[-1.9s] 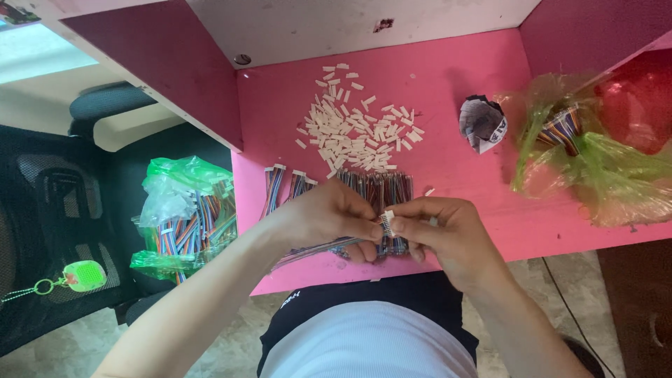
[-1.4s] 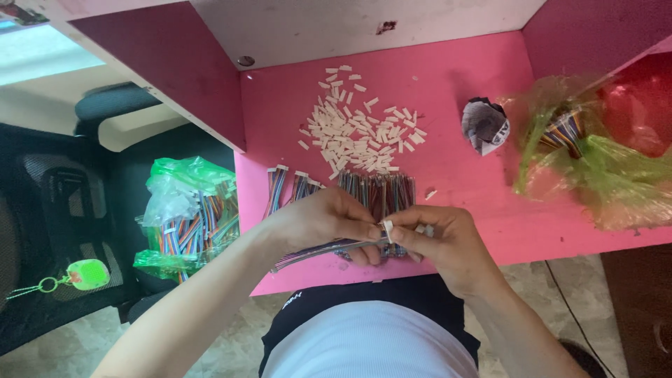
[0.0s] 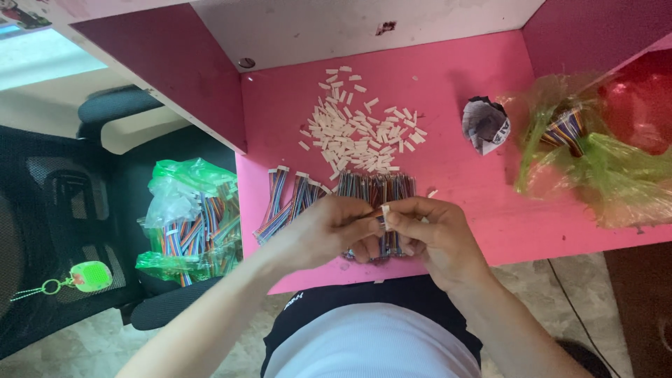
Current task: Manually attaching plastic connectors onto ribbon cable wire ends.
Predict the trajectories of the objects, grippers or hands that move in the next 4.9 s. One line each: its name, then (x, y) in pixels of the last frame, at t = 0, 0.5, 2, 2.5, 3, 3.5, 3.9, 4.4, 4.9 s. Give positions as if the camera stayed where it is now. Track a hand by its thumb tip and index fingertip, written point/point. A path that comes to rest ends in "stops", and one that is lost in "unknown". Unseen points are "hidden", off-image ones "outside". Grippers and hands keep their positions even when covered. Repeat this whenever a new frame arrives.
multicolored ribbon cable: (338, 226) (279, 208) hidden hidden hidden hidden hidden hidden hidden
multicolored ribbon cable: hidden hidden (369, 210) (356, 251) (353, 253) (344, 245) (340, 256) (334, 256) (331, 254)
white plastic connector: (385, 216) (278, 168) hidden hidden hidden hidden hidden hidden hidden
white plastic connector: hidden hidden hidden hidden hidden (417, 215) (398, 229) (402, 239) (398, 238)
left hand: (376, 224)/(374, 241) (295, 187)/(286, 177) (368, 188)/(380, 192) (392, 219)/(400, 224) (392, 216)/(402, 222) (379, 213)/(387, 218) (384, 233)/(394, 238) (378, 249)/(378, 258) (379, 247)/(378, 254)
right hand: (394, 216)/(386, 212) (359, 258)/(381, 245) (381, 259)/(397, 273) (410, 196)/(410, 221) (410, 191)/(396, 210) (426, 213)/(405, 184) (409, 245)/(397, 231) (415, 232)/(395, 226) (412, 233)/(392, 224)

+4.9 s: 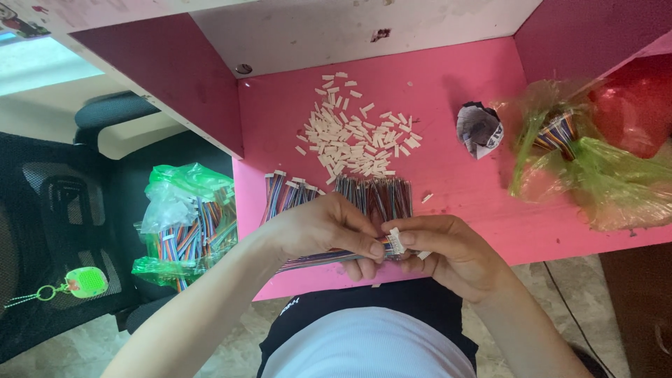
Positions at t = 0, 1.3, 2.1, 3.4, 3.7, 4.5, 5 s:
multicolored ribbon cable: (331, 257) (331, 256) (339, 235) hidden hidden hidden hidden
multicolored ribbon cable: hidden hidden hidden (389, 208) (376, 196) (368, 259) (364, 261)
white plastic connector: (397, 240) (396, 231) (390, 226) hidden hidden hidden hidden
left hand: (379, 250)/(378, 257) (384, 245)/(381, 253) (383, 237)/(378, 250) (388, 241)/(392, 240) (389, 225)/(397, 229) (399, 227)/(403, 231) (399, 227)/(403, 233)
right hand: (411, 236)/(391, 227) (406, 234)/(395, 224) (395, 227)/(390, 222) (409, 246)/(405, 253) (391, 247)/(387, 252) (414, 192)/(397, 215) (407, 196)/(400, 229)

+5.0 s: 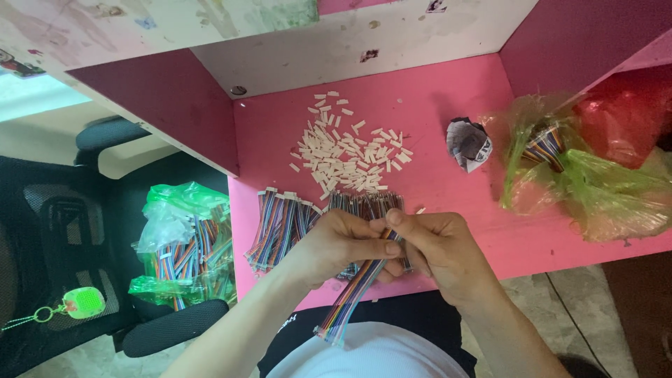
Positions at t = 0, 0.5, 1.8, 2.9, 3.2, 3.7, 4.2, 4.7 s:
multicolored ribbon cable: (360, 281) (349, 269) (330, 270) (330, 269) (331, 251) (334, 246) hidden hidden
white plastic connector: hidden (415, 226) (397, 250) (385, 248) (384, 238) (377, 233) hidden hidden
left hand: (393, 246)/(398, 252) (383, 228)/(389, 238) (383, 261)/(380, 270) (374, 257)/(370, 270) (378, 253)/(374, 266) (365, 246)/(359, 250) (295, 225)/(298, 219) (274, 229)/(259, 219)
right hand: (400, 215)/(395, 248) (421, 228)/(405, 198) (411, 248)/(391, 240) (389, 255)/(382, 245) (390, 246)/(383, 238) (384, 236)/(379, 229) (363, 210)/(359, 206) (312, 187)/(304, 154)

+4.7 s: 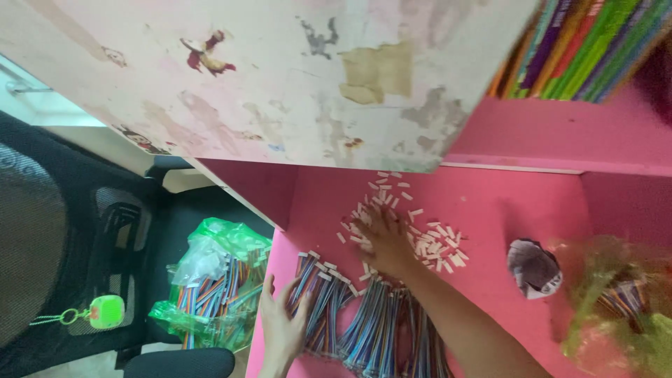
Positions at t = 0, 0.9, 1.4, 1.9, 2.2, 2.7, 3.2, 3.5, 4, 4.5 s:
multicolored ribbon cable: hidden hidden hidden hidden hidden hidden (447, 339) (449, 329) (428, 327) outside
handful of white plastic connectors: (373, 223) (399, 258) (454, 277) (492, 312) (456, 365) (451, 362) outside outside outside outside
left hand: (308, 294)/(295, 278) (375, 232)/(375, 215) (387, 301)/(382, 295) (403, 364)/(388, 346) (414, 363)/(404, 357) (418, 358)/(395, 345) (442, 373)/(433, 357) (440, 365)/(438, 351) (441, 354)/(446, 346) outside/(473, 377)
right hand: (354, 253)/(353, 216) (392, 239)/(379, 239) (447, 248)/(434, 247) (474, 282)/(466, 279) (430, 340)/(423, 354) (426, 339)/(416, 341) (431, 346)/(439, 375) outside outside (484, 328)/(458, 338)

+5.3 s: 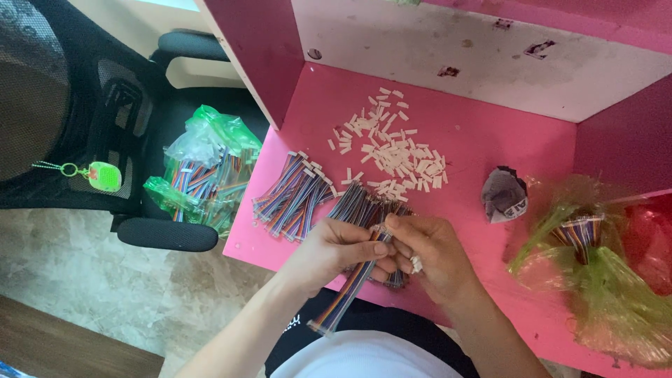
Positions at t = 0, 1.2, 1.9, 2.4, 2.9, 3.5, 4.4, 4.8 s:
multicolored ribbon cable: (352, 283) (342, 273) (331, 266) (328, 265) (327, 260) (336, 242) (335, 243) (330, 236)
handful of white plastic connectors: (416, 264) (424, 244) (430, 257) (428, 252) (416, 239) (416, 240) (410, 242) (414, 257)
left hand: (382, 248)/(391, 252) (380, 251)/(385, 261) (374, 251)/(375, 262) (375, 253)/(371, 262) (379, 245)/(376, 258) (377, 236)/(369, 249) (377, 240)/(364, 241) (371, 246)/(375, 231)
right hand: (396, 219)/(400, 242) (399, 241)/(380, 226) (403, 241)/(390, 237) (398, 241)/(389, 234) (389, 237)/(385, 231) (393, 230)/(387, 225) stops

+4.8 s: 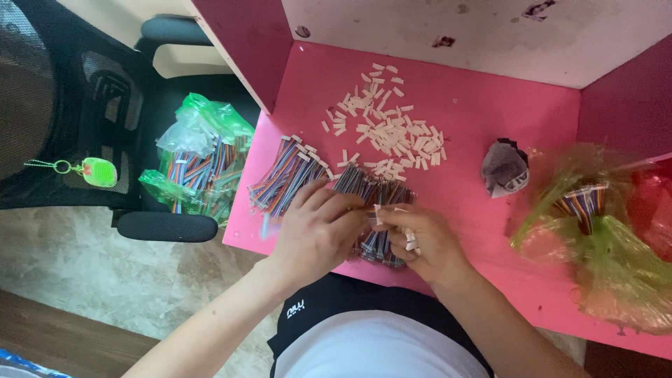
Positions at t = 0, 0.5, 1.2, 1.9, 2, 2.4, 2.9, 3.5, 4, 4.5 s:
multicolored ribbon cable: (319, 222) (317, 221) (340, 204) (326, 212) (324, 212) (323, 217) (276, 161) stops
multicolored ribbon cable: hidden hidden hidden hidden hidden hidden hidden (387, 223) (361, 209) (364, 257)
white plastic connector: (378, 215) (376, 215) (389, 212) (384, 214) (384, 214) (381, 215) (308, 153) stops
handful of white plastic connectors: (411, 239) (409, 238) (420, 237) (419, 238) (419, 239) (414, 239) (447, 204) (413, 259) (402, 254) (428, 239)
left hand: (365, 230)/(368, 215) (367, 236)/(369, 225) (355, 223)/(354, 215) (369, 231)/(366, 221) (371, 232)/(369, 221) (367, 231)/(370, 217) (337, 207)/(340, 188) (380, 238)/(375, 216) (350, 163)/(365, 167) (390, 223)/(396, 228)
right hand: (386, 213)/(380, 214) (386, 212)/(382, 214) (396, 209)/(392, 211) (393, 211)/(385, 215) (392, 213)/(385, 214) (388, 213)/(382, 216) (446, 175)/(434, 175) (389, 237)/(391, 246) (377, 263)/(374, 266) (403, 203)/(393, 212)

